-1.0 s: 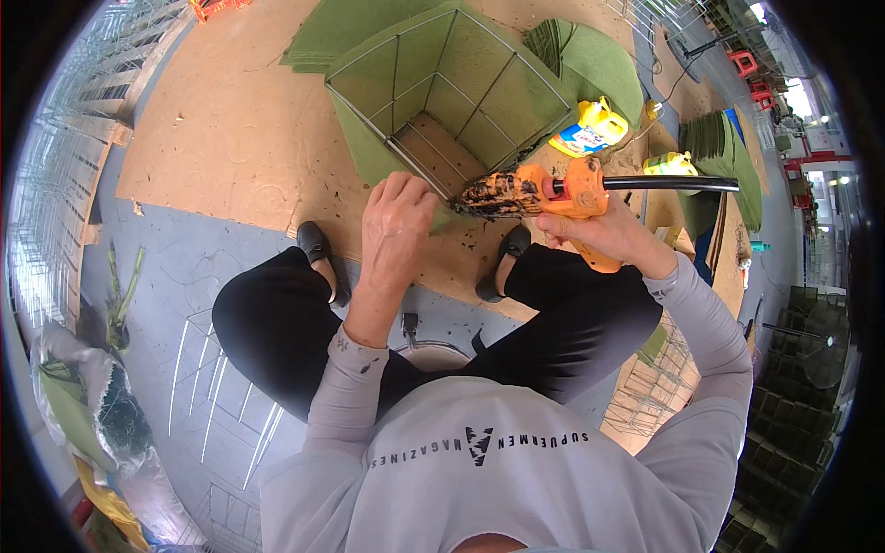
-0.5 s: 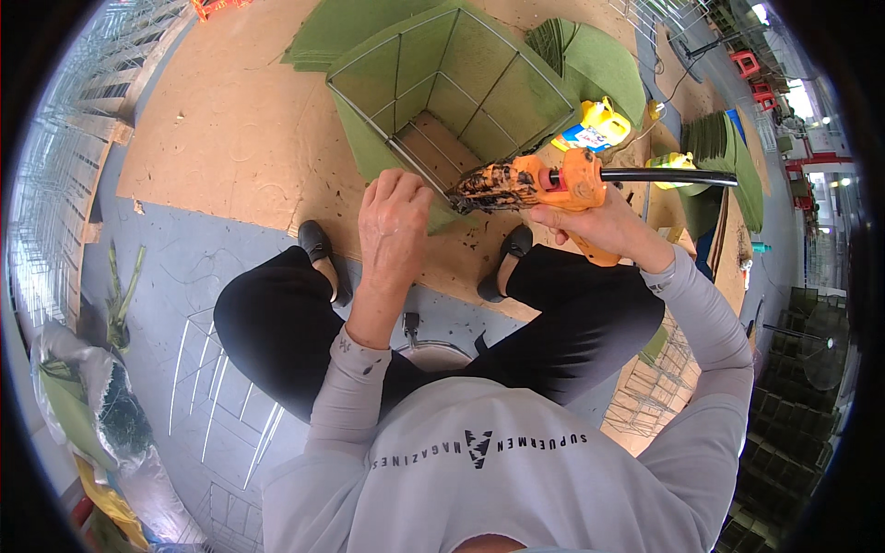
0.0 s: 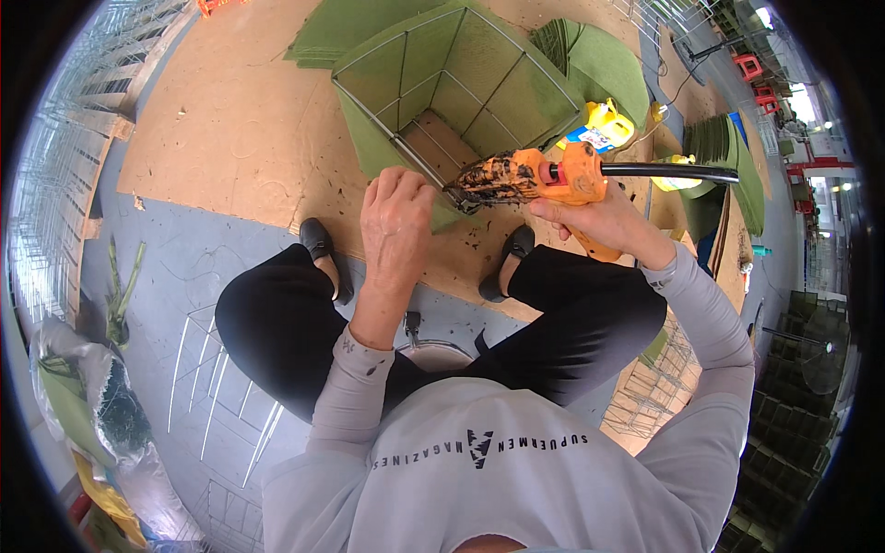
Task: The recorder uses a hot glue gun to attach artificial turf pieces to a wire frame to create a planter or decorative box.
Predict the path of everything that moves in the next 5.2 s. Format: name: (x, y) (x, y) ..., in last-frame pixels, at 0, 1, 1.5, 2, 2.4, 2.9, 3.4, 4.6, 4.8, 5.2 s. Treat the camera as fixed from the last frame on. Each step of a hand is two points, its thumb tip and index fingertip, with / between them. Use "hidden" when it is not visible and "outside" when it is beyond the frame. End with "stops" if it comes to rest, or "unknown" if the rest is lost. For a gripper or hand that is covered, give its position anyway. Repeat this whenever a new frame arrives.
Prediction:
orange hot glue gun: (536, 177) (516, 157) (513, 154) (524, 155) (518, 152) (521, 151) (577, 180) (566, 186) (563, 196) (569, 194)
left hand: (426, 201)/(429, 192) (424, 201)/(427, 190) (422, 200)/(423, 189) (421, 200)/(423, 189) (420, 199)/(424, 190) (422, 199)/(425, 190) (424, 199)/(428, 189) (440, 225)/(449, 210) stops
right hand: (530, 213)/(540, 197) (505, 193)/(522, 188) (505, 186)/(520, 185) (514, 189)/(523, 177) (509, 186)/(520, 178) (515, 186)/(526, 178) (573, 201)/(580, 206) (562, 219)/(570, 209) (559, 228)/(569, 218) (562, 222)/(572, 225)

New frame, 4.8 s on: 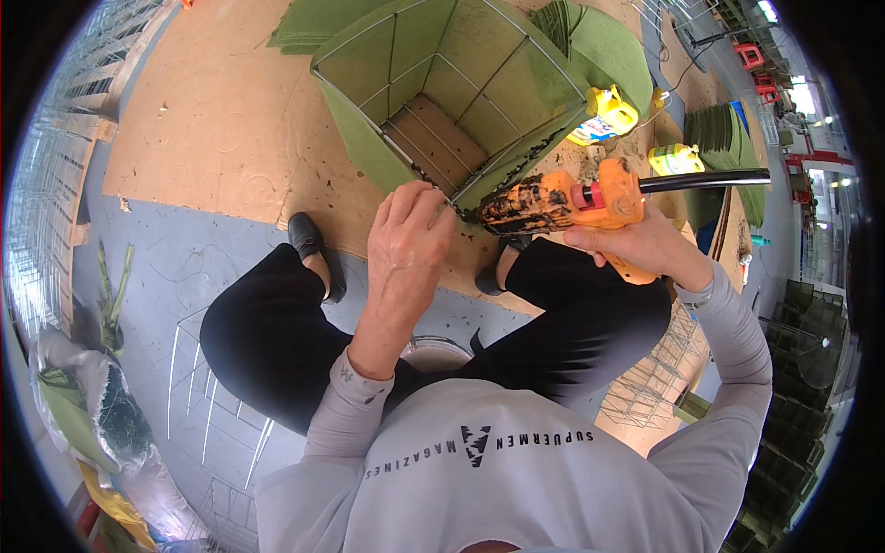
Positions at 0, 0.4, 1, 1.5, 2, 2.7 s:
orange hot glue gun: (570, 200) (577, 197) (575, 194) (577, 169) (680, 207) (560, 303)
wire frame box covered in green turf: (445, 91) (448, 91) (450, 91) (456, 93) (461, 95) (479, 104)
right hand: (566, 237)/(575, 223) (569, 231)/(578, 230) (566, 228)/(578, 227) (574, 204)/(584, 207) (700, 208)/(666, 211) (578, 299)/(559, 288)

